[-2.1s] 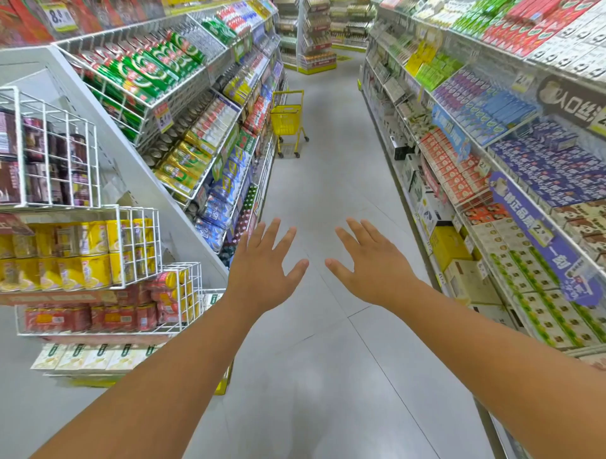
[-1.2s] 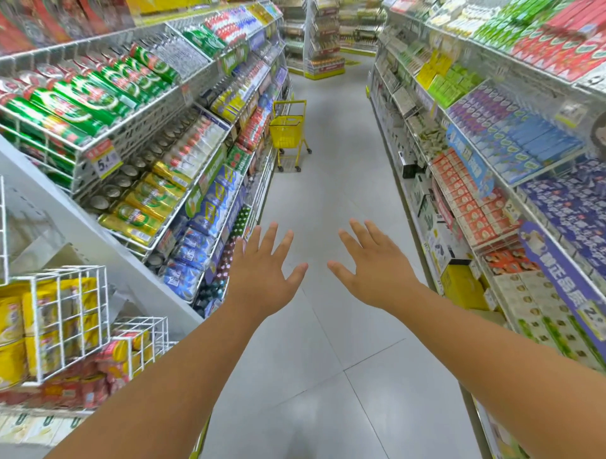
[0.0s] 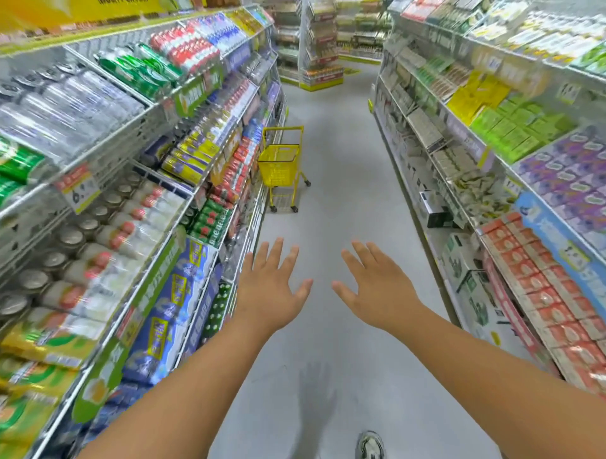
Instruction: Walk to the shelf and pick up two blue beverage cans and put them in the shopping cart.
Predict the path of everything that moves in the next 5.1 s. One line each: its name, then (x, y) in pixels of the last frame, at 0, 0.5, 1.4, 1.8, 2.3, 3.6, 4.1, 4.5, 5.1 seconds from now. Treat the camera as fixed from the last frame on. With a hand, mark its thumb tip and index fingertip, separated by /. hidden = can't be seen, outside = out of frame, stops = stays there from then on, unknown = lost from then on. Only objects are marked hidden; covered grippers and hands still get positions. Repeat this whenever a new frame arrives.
left hand: (309, 272)/(294, 239) (317, 171)/(305, 157) (311, 115)/(303, 108) (310, 99)/(302, 96) (298, 87)/(290, 86) (260, 90)/(249, 91) (250, 97)/(239, 97) (240, 102)/(229, 102) (221, 102)/(211, 103)
right hand: (337, 272)/(348, 241) (335, 170)/(340, 160) (321, 107)/(325, 105) (319, 92)/(321, 89) (304, 84)/(307, 86) (264, 82)/(258, 80) (252, 90)/(243, 87) (243, 95)/(234, 92) (223, 91)/(220, 91)

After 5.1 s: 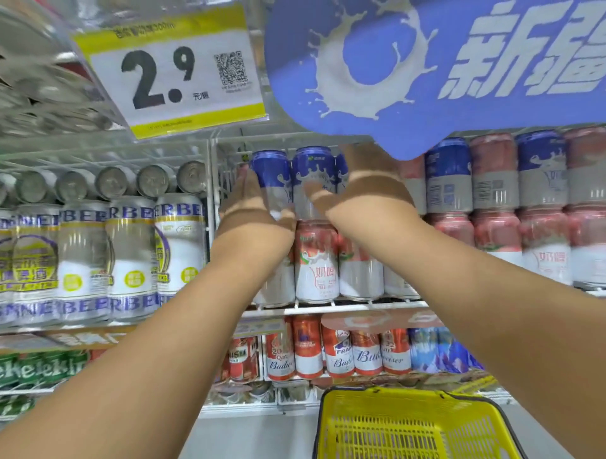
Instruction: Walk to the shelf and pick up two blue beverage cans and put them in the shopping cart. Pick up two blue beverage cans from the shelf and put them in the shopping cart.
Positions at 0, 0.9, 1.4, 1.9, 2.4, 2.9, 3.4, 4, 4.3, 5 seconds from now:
blue and white beverage can: (273, 182) (256, 179) (282, 212) (400, 438) outside outside outside outside stops
blue and white beverage can: (313, 180) (304, 180) (341, 203) (454, 433) outside outside outside outside stops
left hand: (284, 204)/(259, 180) (283, 183)/(257, 182) (316, 207)/(292, 199) (408, 437)/(394, 425) outside outside outside outside/(391, 422) (413, 454)/(385, 401) (384, 291)/(339, 230)
right hand: (306, 181)/(336, 166) (281, 166)/(316, 146) (328, 181)/(350, 160) (440, 428)/(447, 391) outside outside outside outside/(445, 423) (437, 445)/(440, 397) (408, 287)/(417, 215)

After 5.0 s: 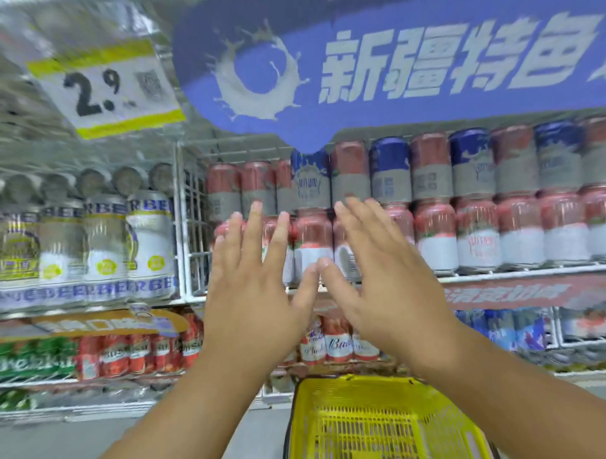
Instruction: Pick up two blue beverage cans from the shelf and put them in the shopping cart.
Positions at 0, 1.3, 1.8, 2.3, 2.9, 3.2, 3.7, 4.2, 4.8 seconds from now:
blue and white beverage can: (311, 178) (312, 173) (308, 171) (350, 205) (368, 427) outside outside outside outside
blue and white beverage can: (390, 170) (385, 169) (388, 163) (436, 202) (420, 442) outside outside outside outside
left hand: (310, 267)/(279, 218) (332, 172)/(304, 182) (327, 163)/(296, 177) (370, 204)/(340, 218) (386, 431)/(369, 434) outside outside outside outside
right hand: (323, 261)/(338, 202) (372, 157)/(407, 147) (379, 150)/(398, 154) (427, 192)/(439, 189) (410, 431)/(417, 407) (391, 457)/(395, 443) outside outside outside

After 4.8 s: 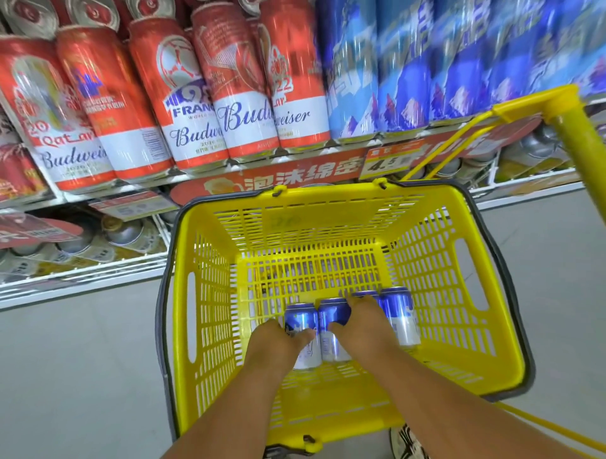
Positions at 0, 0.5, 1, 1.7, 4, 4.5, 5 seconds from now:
left hand: (313, 326)/(289, 338) (309, 324)/(282, 296) (393, 293)/(338, 217) unknown
right hand: (330, 321)/(347, 300) (373, 322)/(377, 287) (448, 303)/(448, 220) unknown

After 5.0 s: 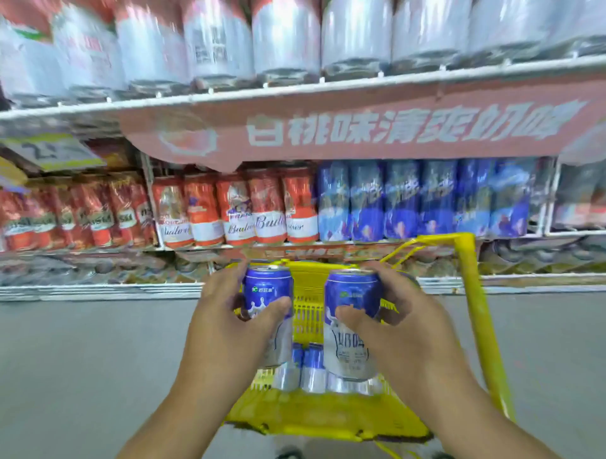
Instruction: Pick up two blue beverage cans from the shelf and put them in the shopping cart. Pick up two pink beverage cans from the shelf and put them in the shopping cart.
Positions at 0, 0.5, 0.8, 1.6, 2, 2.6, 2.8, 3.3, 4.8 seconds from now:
blue and white beverage can: (268, 314) (256, 365) (264, 368) (267, 365) stops
blue and white beverage can: (351, 324) (309, 372) (309, 375) (304, 373) (313, 372) stops
left hand: (288, 302)/(264, 258) (269, 356)/(260, 340) (272, 358)/(260, 340) (272, 351)/(259, 333) (265, 354)/(258, 327) (308, 384)/(273, 314) (320, 412)/(263, 298) unknown
right hand: (336, 311)/(362, 259) (295, 360)/(316, 333) (293, 360)/(317, 336) (284, 360)/(318, 334) (302, 350)/(323, 317) (379, 394)/(398, 321) (424, 423)/(443, 290) unknown

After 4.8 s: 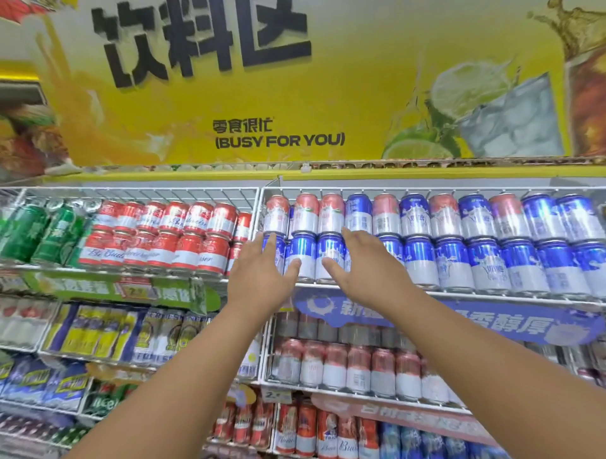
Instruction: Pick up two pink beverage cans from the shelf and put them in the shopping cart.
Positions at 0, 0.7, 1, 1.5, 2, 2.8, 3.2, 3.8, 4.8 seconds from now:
pink and white beverage can: (276, 216) (276, 216) (278, 213) (281, 214) (274, 208) (325, 292) (328, 376) outside outside
pink and white beverage can: (305, 214) (305, 214) (301, 213) (303, 212) (302, 202) (365, 292) (374, 387) outside outside
left hand: (296, 258)/(269, 232) (281, 214)/(262, 196) (281, 209)/(265, 200) (289, 208)/(267, 197) (287, 199)/(274, 195) (334, 280)/(329, 275) (339, 368)/(333, 358) outside outside
right hand: (326, 256)/(344, 224) (296, 209)/(316, 195) (293, 200)/(310, 196) (290, 202)/(315, 191) (288, 189)/(313, 176) (358, 278)/(368, 266) (367, 373)/(382, 353) outside outside

